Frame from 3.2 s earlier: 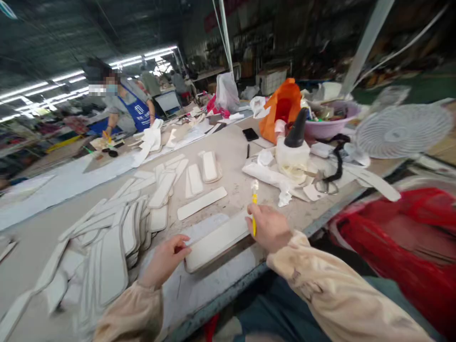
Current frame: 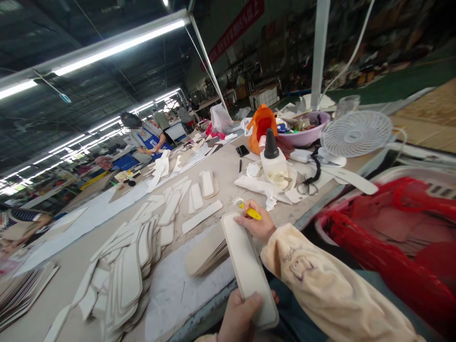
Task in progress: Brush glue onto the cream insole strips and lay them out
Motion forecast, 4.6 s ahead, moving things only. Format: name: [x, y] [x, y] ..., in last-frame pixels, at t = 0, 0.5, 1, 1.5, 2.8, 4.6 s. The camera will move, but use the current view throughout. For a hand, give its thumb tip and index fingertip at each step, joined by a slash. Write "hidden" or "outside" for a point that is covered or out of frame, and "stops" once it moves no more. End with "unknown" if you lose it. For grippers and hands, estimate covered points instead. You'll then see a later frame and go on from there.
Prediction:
yellow glue brush: [249, 210] [254, 206] [256, 209] [257, 208] hidden outside
layered cream insole: [249, 271] [251, 262] [247, 250] [248, 254] hidden hidden

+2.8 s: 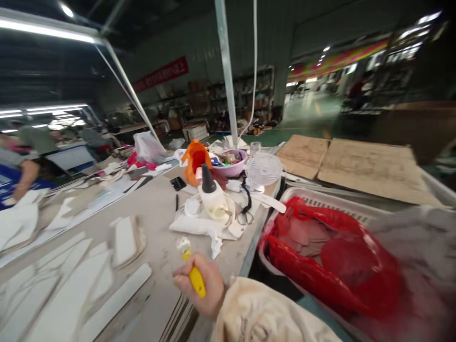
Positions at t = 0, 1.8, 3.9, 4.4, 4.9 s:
yellow glue brush: hidden [382, 309] [229, 210] [229, 214] [188, 273]

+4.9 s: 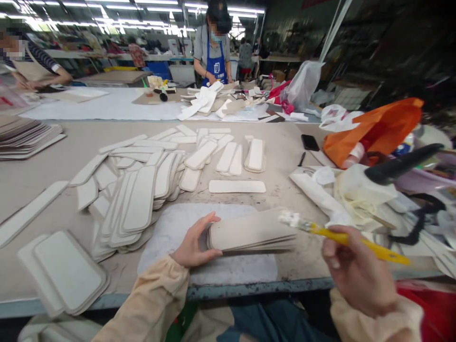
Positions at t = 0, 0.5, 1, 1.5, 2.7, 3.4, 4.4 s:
yellow glue brush: [330, 228] [249, 231] [296, 229] [323, 233] [275, 249] [334, 243] [337, 245]

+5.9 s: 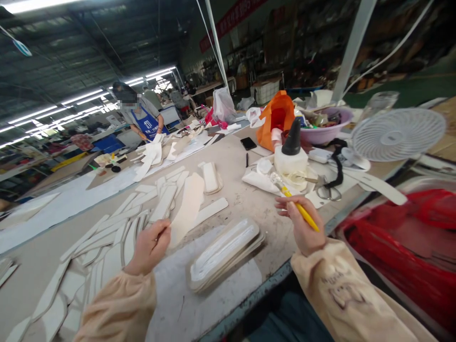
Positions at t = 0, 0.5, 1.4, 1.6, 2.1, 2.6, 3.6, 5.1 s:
yellow glue brush: [297, 204] [284, 212] [254, 216] [253, 217] [253, 217] [253, 219] [257, 222] [275, 212]
beige insole backing piece: [224, 253] [224, 253] [224, 253] [224, 253] [224, 253] [224, 253] [224, 253] [267, 264]
cream insole strip: [187, 209] [230, 245] [221, 248] [220, 249] [220, 249] [220, 251] [220, 251] [271, 265]
left hand: [169, 229]/[173, 229] [197, 257]/[198, 264] [192, 265]/[191, 255] [193, 266]/[190, 256] [190, 270]/[187, 261] [192, 273]/[190, 266] [193, 271]/[188, 261] [250, 259]/[244, 245]
right hand: [289, 205]/[285, 201] [272, 214]/[276, 209] [244, 224]/[248, 216] [244, 225]/[246, 216] [244, 225]/[246, 217] [246, 226]/[244, 218] [249, 229]/[250, 223] [260, 225]/[271, 213]

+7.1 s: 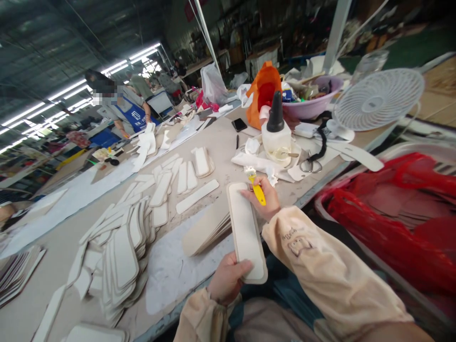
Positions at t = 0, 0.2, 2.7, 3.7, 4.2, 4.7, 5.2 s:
yellow glue brush: [256, 187] [257, 189] hidden [198, 238] [218, 216] [242, 194] [206, 235]
left hand: [255, 261]/[260, 255] [254, 262]/[260, 255] [197, 262]/[177, 236] [195, 255]/[176, 235] stops

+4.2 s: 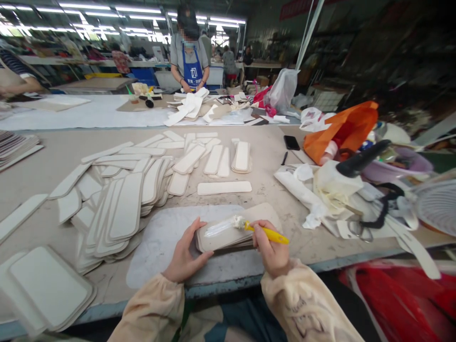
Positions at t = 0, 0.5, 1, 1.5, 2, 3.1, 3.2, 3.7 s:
yellow glue brush: [262, 231] [294, 222] [245, 245] [275, 231] [303, 227] [341, 229] [340, 228] [334, 224]
cream insole strip: [224, 187] [224, 187] [224, 187] [224, 187] [224, 187] [230, 186] [230, 187] [235, 188]
left hand: [209, 251]/[200, 220] [209, 251]/[200, 220] [209, 251]/[201, 220] [209, 250]/[200, 220] [208, 249]/[200, 221] [212, 192]/[211, 191] [212, 191]/[210, 192] [215, 191]/[214, 194]
right hand: [257, 226]/[251, 228] [288, 215]/[283, 216] [240, 240]/[234, 245] [270, 225]/[264, 229] [298, 219]/[291, 222] [340, 220]/[326, 219] [339, 220]/[325, 219] [325, 218]/[320, 214]

